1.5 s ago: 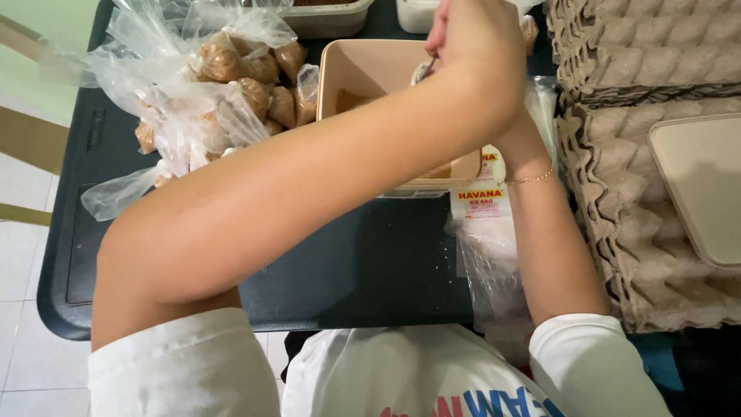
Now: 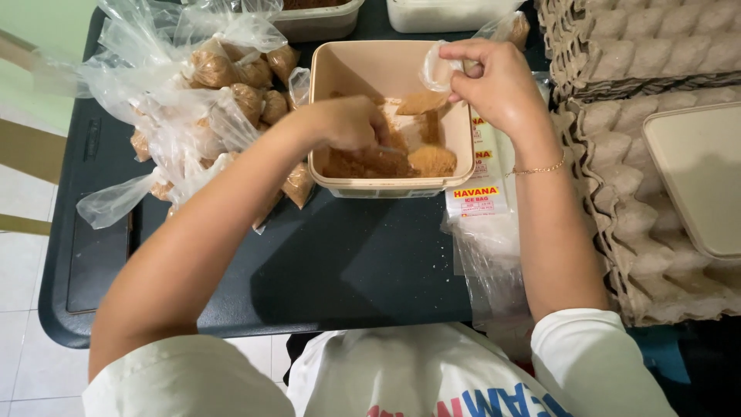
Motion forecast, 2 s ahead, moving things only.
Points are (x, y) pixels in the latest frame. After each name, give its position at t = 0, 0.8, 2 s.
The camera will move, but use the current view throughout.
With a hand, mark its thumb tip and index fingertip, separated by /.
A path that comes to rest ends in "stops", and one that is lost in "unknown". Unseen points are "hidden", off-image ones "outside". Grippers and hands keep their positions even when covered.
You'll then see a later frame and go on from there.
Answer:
metal spoon: (415, 156) hidden (388, 121)
small clear plastic bag of brown sugar: (434, 82) (419, 107) (433, 84)
left hand: (356, 139)/(385, 155) (416, 77)/(415, 62) (359, 114)/(363, 121)
right hand: (459, 78)/(438, 56) (431, 95)/(411, 72) (458, 85)/(438, 60)

